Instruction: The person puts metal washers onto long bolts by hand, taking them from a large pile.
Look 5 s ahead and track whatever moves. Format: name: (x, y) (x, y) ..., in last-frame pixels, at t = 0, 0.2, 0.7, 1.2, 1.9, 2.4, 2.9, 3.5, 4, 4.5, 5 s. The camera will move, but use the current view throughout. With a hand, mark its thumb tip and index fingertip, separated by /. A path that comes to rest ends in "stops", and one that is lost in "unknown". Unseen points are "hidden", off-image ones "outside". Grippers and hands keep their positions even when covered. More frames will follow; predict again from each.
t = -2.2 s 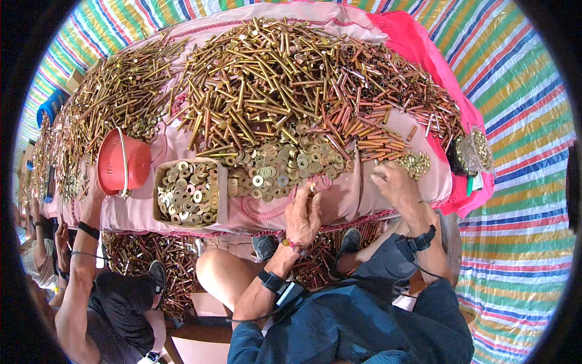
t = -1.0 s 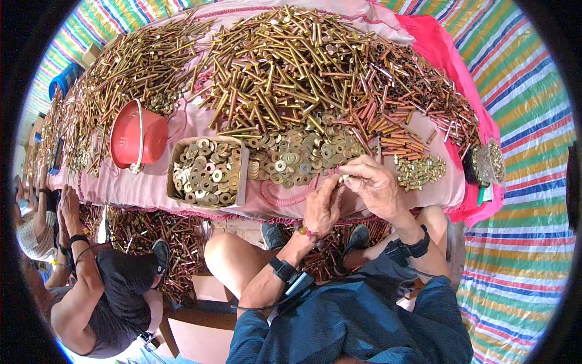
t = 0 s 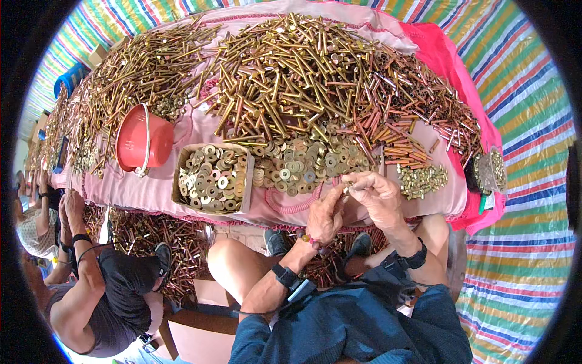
long brass bolt with sleeve: (345, 192) (344, 193) (343, 193) (342, 196) (341, 195) (342, 198) (342, 199) (356, 214) hidden hidden hidden
long brass bolt: hidden hidden hidden hidden hidden hidden hidden hidden (337, 170) (345, 196) (337, 192)
left hand: (339, 202)/(345, 183) (339, 203)/(345, 183) (336, 206)/(342, 187) (336, 210)/(343, 187) (335, 210)/(342, 187) (335, 209)/(344, 190) (336, 209)/(343, 194) (359, 224)/(353, 214) (342, 203)/(342, 189) (342, 200)/(343, 188) (343, 195)/(337, 189)
right hand: (353, 192)/(352, 190) (352, 194)/(352, 192) (347, 194)/(352, 186) (350, 194)/(351, 188) (346, 199)/(348, 183) (343, 202)/(349, 191) (342, 200)/(355, 193) (324, 141)/(334, 141) (354, 184)/(358, 188) (364, 181)/(365, 185) (356, 154)/(355, 146)

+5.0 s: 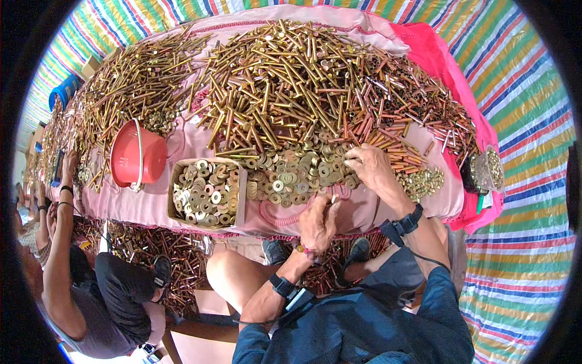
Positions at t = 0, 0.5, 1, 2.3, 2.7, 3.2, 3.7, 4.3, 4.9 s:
flat metal washer: hidden (353, 162) (336, 196) hidden hidden hidden hidden hidden hidden
flat metal washer: hidden hidden hidden (347, 186) (331, 200) (339, 202) hidden hidden hidden
copper-colored sleeve: hidden hidden hidden hidden hidden hidden hidden (344, 181) (342, 193)
right hand: (349, 162)/(349, 153) (350, 162)/(351, 157) (341, 189)/(340, 188) (344, 185)/(349, 181) (333, 197)/(337, 196) (340, 191)/(340, 193) (358, 159)/(365, 157) (346, 183)/(353, 153) (340, 200)/(340, 182)

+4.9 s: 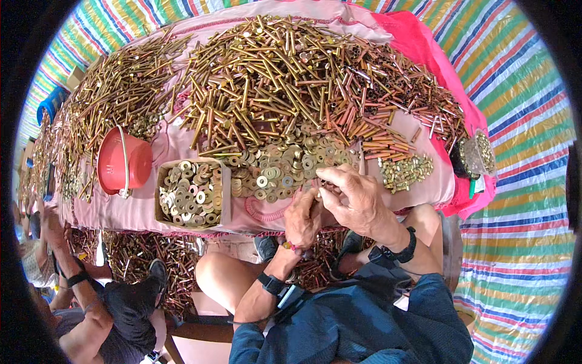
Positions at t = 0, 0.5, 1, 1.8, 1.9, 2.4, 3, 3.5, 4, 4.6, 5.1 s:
long brass bolt: (317, 190) (310, 201) (316, 194) (320, 194) (319, 194) (320, 196) (319, 196) (320, 198) (320, 200) hidden hidden
small brass nut: hidden hidden (349, 152) (323, 188) (323, 189) (323, 192) (322, 193) (323, 193) (323, 196) hidden hidden
left hand: (319, 203)/(317, 186) (320, 201)/(313, 182) (318, 196)/(317, 183) (319, 204)/(322, 186) (319, 205)/(322, 185) (318, 205)/(322, 186) (316, 208)/(321, 189) (317, 208)/(322, 190) (317, 207)/(321, 192) (341, 215)/(336, 210) (317, 192)/(316, 185)
right hand: (324, 192)/(323, 173) (351, 161)/(352, 158) (350, 154)/(352, 151) (326, 194)/(322, 182) (326, 195)/(324, 184) (328, 196)/(324, 185) (321, 200)/(320, 188) (317, 201)/(324, 192) (315, 205)/(327, 192) (316, 126)/(325, 127) (326, 195)/(329, 194)

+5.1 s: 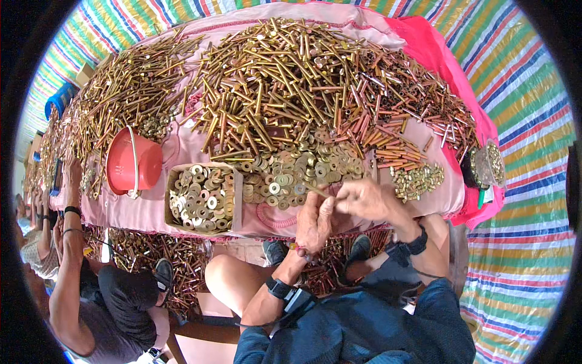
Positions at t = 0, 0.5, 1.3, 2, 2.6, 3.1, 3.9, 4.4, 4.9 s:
long brass bolt: (324, 195) (324, 197) (332, 197) (333, 195) (332, 195) (334, 197) (337, 195) (335, 196) (341, 197)
flat metal washer: hidden hidden hidden (362, 168) (349, 183) (338, 194) hidden hidden hidden
left hand: (329, 200)/(327, 192) (332, 200)/(333, 200) (336, 200)/(335, 197) (338, 200)/(337, 195) (336, 202)/(335, 195) (335, 201)/(337, 194) (342, 205)/(335, 183) (340, 201)/(337, 194) (341, 203)/(340, 194)
right hand: (337, 203)/(340, 201) (367, 163)/(369, 159) (363, 166)/(366, 162) (364, 172)/(362, 168) (351, 187)/(355, 180) (348, 191)/(347, 194) (371, 162)/(371, 163) (361, 148)/(364, 146) (362, 150)/(362, 153)

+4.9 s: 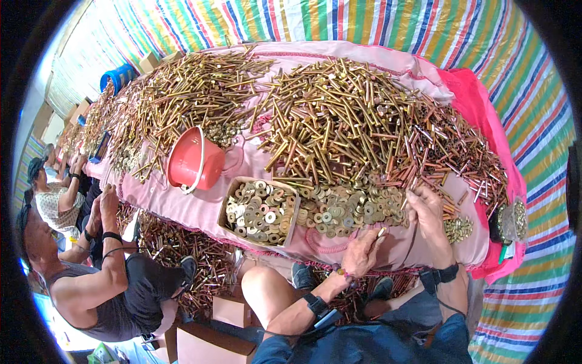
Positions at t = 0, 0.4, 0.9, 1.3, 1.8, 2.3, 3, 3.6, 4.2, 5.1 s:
copper-colored sleeve: (409, 195) (402, 208) (385, 225) hidden hidden hidden hidden hidden hidden hidden
right hand: (407, 194)/(406, 197) (405, 208)/(399, 205) (381, 234)/(384, 227) (382, 240)/(383, 233) (387, 237)/(385, 222) (386, 235)/(384, 223) (385, 236)/(384, 230) (386, 238)/(386, 235) (383, 236)/(387, 232) (382, 238)/(387, 230)

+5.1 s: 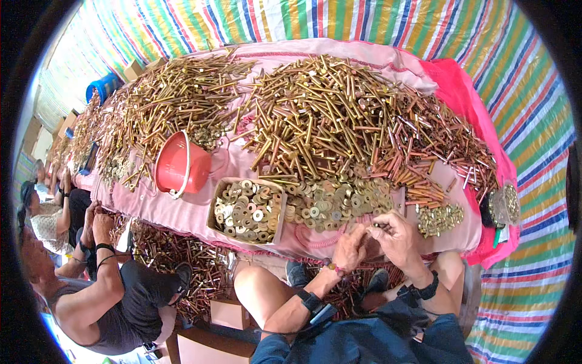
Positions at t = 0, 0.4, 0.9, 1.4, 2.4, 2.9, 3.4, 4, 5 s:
long brass bolt: (368, 230) (366, 227) (366, 230) (367, 231) (363, 232) (376, 246) hidden hidden hidden
left hand: (363, 237)/(370, 222) (363, 235)/(368, 221) (357, 242)/(367, 224) (359, 241)/(369, 223) (359, 239)/(367, 225) (380, 252)/(374, 247) (376, 255)/(375, 250) (370, 256)/(368, 250) (370, 246)/(370, 241)
right hand: (371, 230)/(375, 221) (375, 229)/(373, 219) (372, 231)/(372, 223) (368, 233)/(373, 225) (363, 233)/(376, 225) (369, 226)/(375, 222) (352, 167)/(340, 155) (351, 166)/(347, 161) (376, 209)/(371, 193)

